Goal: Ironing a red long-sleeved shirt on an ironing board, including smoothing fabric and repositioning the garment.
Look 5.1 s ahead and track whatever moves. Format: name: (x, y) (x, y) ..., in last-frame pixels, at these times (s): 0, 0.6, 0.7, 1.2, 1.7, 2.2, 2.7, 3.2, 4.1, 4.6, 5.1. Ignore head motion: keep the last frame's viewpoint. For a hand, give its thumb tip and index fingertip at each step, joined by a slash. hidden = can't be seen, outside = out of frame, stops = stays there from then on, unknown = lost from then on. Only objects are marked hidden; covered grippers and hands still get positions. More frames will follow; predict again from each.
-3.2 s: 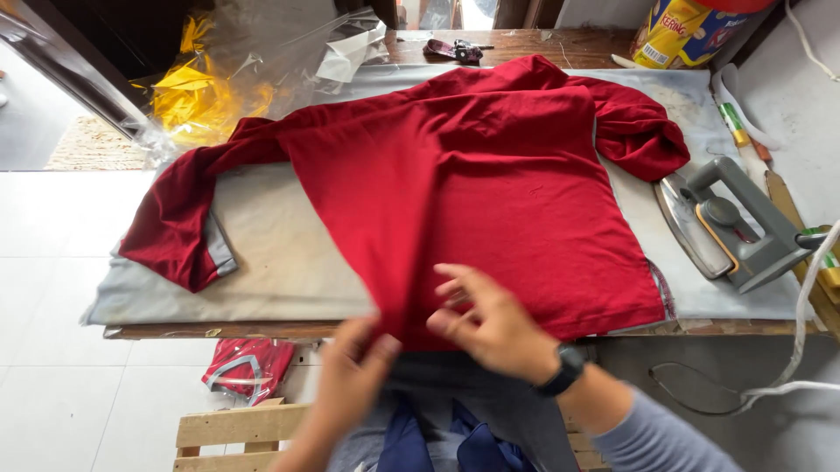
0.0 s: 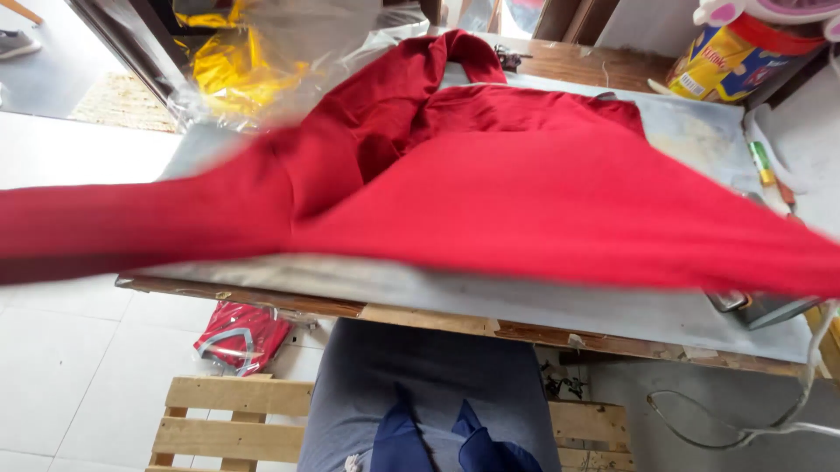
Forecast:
red long-sleeved shirt: hidden (440, 177) (444, 170) (478, 180) (467, 158) (467, 195) (462, 197) (455, 203) (459, 199) (458, 198) (446, 195)
grey clothes iron: (761, 304) (761, 304) (761, 304) (761, 304) (761, 304) (761, 304) (761, 304) (761, 304) (761, 304) (755, 231) (611, 270)

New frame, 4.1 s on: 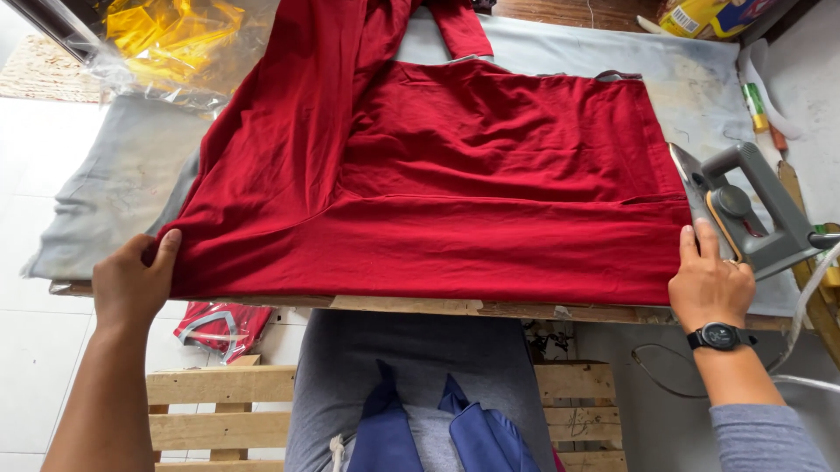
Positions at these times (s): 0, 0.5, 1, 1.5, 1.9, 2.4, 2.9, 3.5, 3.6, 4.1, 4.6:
red long-sleeved shirt: (427, 177) (420, 187) (409, 183) (406, 180) (402, 163) (414, 160) (414, 170) (433, 171) stops
grey clothes iron: (738, 210) (745, 193) (599, 254) (488, 236) (407, 241) (337, 245) (253, 260) (228, 249) (234, 257) (457, 218) (548, 264)
left hand: (174, 232)/(162, 264) (192, 212)/(171, 253) (175, 206)/(161, 248) (178, 204)/(176, 227) (182, 201)/(179, 223) (173, 209)/(185, 214) (162, 224)/(151, 232) (113, 230)/(109, 228) (161, 233)/(121, 225) (316, 230)/(332, 211) (370, 252)/(365, 202)
right hand: (697, 269)/(688, 230) (748, 151)/(788, 157) (581, 253)/(637, 244) (457, 234)/(505, 208) (377, 244)/(419, 212) (305, 244)/(345, 216) (251, 232)/(254, 238) (228, 218)/(218, 222) (233, 223)/(225, 236) (424, 214)/(471, 190) (531, 268)/(568, 239)

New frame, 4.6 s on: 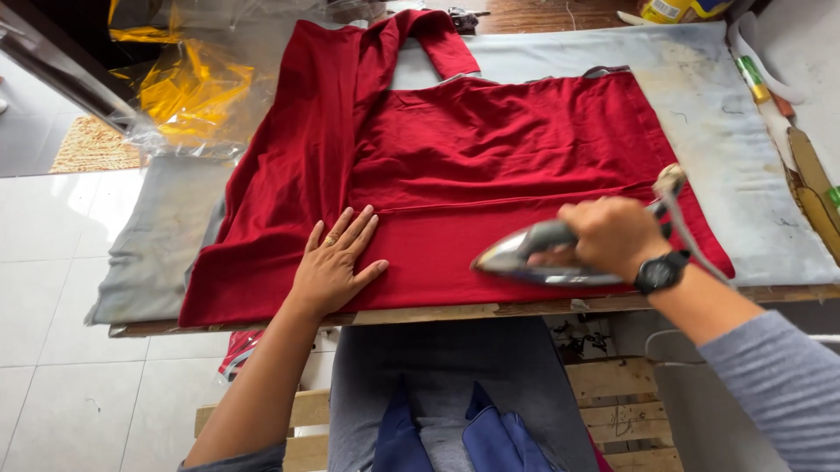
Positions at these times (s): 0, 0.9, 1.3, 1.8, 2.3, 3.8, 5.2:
grey clothes iron: (558, 256) (687, 190) (748, 157) (731, 154) stops
left hand: (385, 265)/(376, 219) (388, 270)/(378, 218) (389, 270)/(379, 217) (387, 269)/(376, 218) (351, 216)/(342, 187) (279, 94)/(276, 69) (206, 316)/(249, 272)
right hand: (542, 262)/(574, 229) (663, 161)/(727, 173) (734, 113)/(815, 116) (614, 220)/(643, 185) (558, 234)/(583, 180) (528, 251)/(555, 200) (623, 200)/(620, 167)

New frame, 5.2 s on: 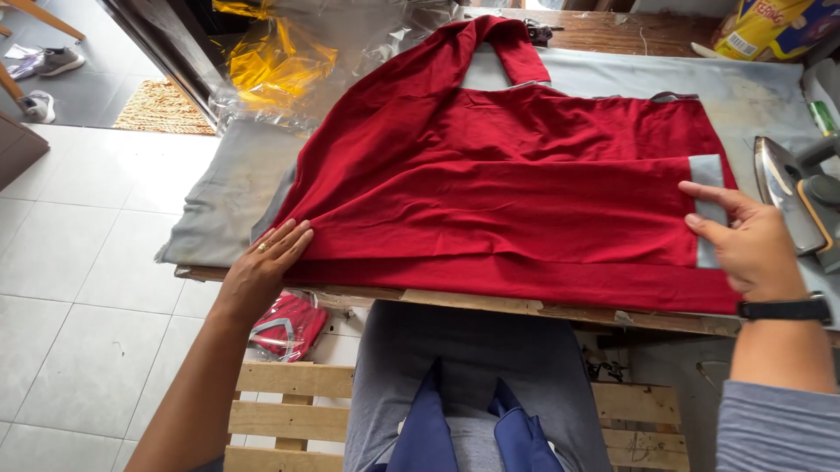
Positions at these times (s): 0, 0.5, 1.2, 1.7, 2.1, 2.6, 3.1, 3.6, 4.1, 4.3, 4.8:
red long-sleeved shirt: (479, 184) (485, 181) (482, 183) (486, 187) (489, 175) (484, 178) (477, 193) (469, 187) (458, 172) (458, 203) (454, 194)
left hand: (264, 267)/(312, 232) (266, 277)/(317, 245) (263, 274)/(308, 250) (266, 261)/(287, 250) (260, 262)/(280, 254) (291, 204)/(289, 183) (335, 125)/(323, 126) (338, 114)/(319, 109) (324, 102)/(322, 100) stops
right hand: (685, 217)/(687, 184) (676, 256)/(661, 226) (691, 260)/(672, 229) (554, 258)/(562, 208) (451, 239)/(447, 199) (412, 254)/(414, 198) (551, 219)/(561, 183) (638, 123)/(637, 108) (641, 96)/(630, 80) (541, 97)/(563, 92) (457, 99)/(464, 86)

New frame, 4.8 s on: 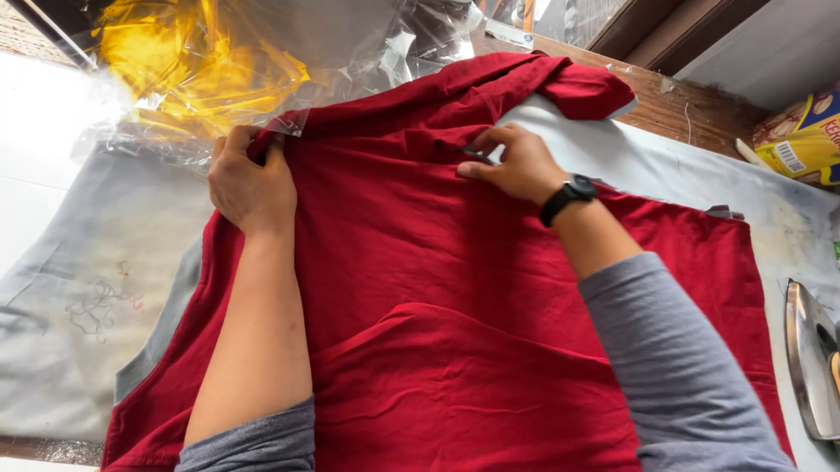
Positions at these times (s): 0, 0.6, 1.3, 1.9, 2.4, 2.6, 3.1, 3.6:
grey clothes iron: (815, 361) (815, 361) (815, 361) (815, 361) (815, 361) (815, 361) outside (564, 273)
left hand: (279, 142)/(265, 141) (280, 139)/(268, 142) (267, 141)/(266, 140) (267, 140)/(265, 146) (265, 133)/(267, 146) (263, 133)/(265, 146) (269, 159)/(241, 167) (242, 168)/(225, 173)
right hand: (465, 168)/(475, 148) (522, 187)/(534, 170) (452, 140)/(463, 128) (736, 232)/(740, 227) (675, 256)/(692, 232) (698, 245)/(717, 221) outside (532, 266)/(596, 248)

